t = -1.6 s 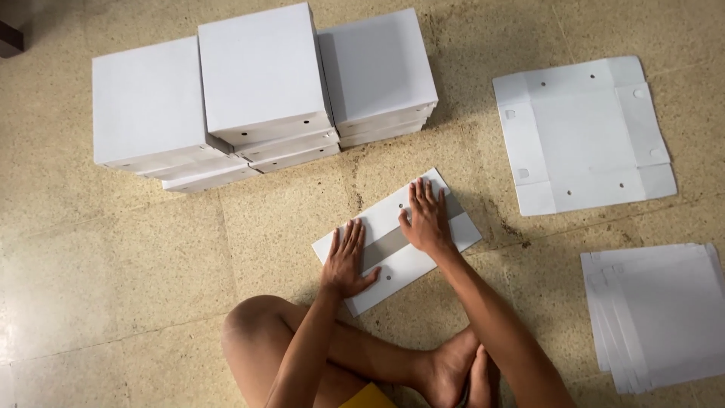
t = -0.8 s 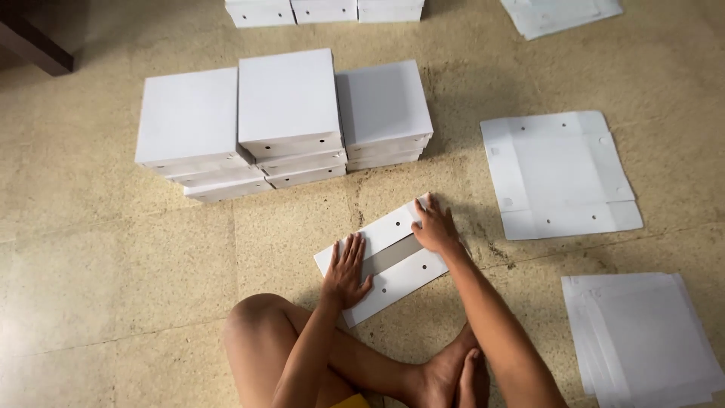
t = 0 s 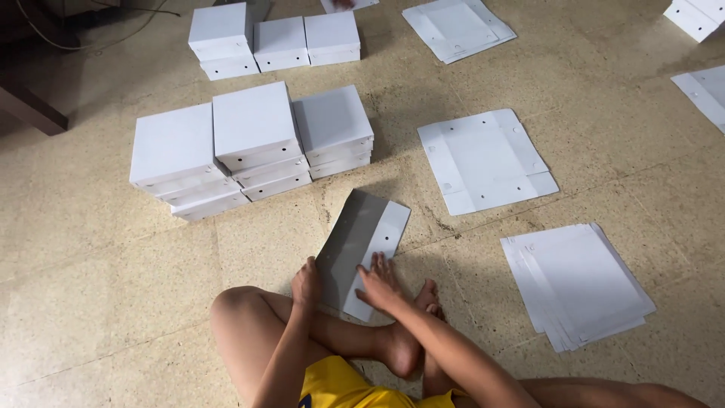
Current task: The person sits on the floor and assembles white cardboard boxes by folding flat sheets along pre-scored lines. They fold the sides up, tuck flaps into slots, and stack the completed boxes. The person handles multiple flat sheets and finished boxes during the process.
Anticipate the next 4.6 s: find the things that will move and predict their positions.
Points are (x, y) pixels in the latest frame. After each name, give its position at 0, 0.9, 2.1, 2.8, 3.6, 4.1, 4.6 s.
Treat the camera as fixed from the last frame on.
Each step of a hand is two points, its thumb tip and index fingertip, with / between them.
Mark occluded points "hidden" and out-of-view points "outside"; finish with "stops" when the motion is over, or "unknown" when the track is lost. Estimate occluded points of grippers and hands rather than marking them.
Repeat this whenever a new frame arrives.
white and grey cardboard box sheet: (360, 252) (357, 244) (357, 241) (360, 238) (354, 235) (352, 231) (353, 224)
left hand: (313, 271)/(312, 262) (311, 277)/(300, 257) (322, 297)/(325, 263) (316, 271)/(321, 271) (346, 302)/(318, 260) (344, 282)/(318, 263) (331, 270)/(326, 240)
right hand: (357, 292)/(360, 268) (405, 258)/(396, 236) (411, 280)/(395, 247) (407, 257)/(404, 256) (368, 300)/(393, 261) (365, 283)/(384, 263) (383, 258)/(367, 233)

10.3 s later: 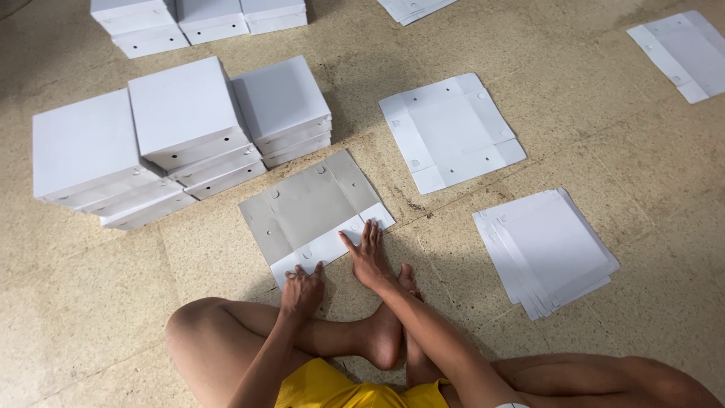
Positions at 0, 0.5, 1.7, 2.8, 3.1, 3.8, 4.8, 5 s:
white and grey cardboard box sheet: (316, 216) (316, 216) (316, 217) (315, 224) (313, 225) (312, 229) (305, 239) (302, 241)
left hand: (313, 282)/(319, 263) (312, 281)/(320, 262) (312, 281)/(320, 262) (333, 290)/(344, 287) (332, 282)/(339, 287) (333, 296)/(349, 265) (355, 300)/(355, 262) (357, 290)/(354, 254)
right hand: (356, 254)/(340, 232) (356, 256)/(341, 232) (355, 256)/(341, 232) (359, 248)/(347, 226) (359, 248)/(349, 223) (358, 247)/(359, 217) (353, 232)/(349, 204) (349, 232)/(342, 203)

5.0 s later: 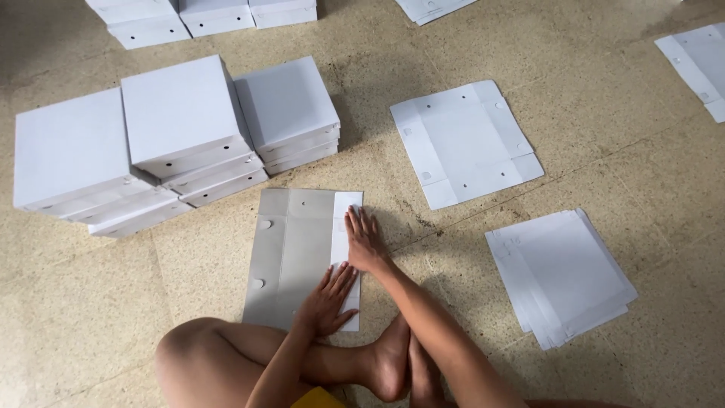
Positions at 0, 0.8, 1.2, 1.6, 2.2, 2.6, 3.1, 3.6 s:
left hand: (361, 312)/(359, 274) (358, 309)/(355, 271) (359, 308)/(355, 268) (353, 305)/(356, 269) stops
right hand: (354, 248)/(347, 217) (361, 257)/(359, 238) (359, 310)/(361, 313) (354, 316)/(356, 316) (364, 264)/(365, 265) (358, 234)/(356, 233) (348, 230)/(355, 196) (347, 220)/(350, 205)

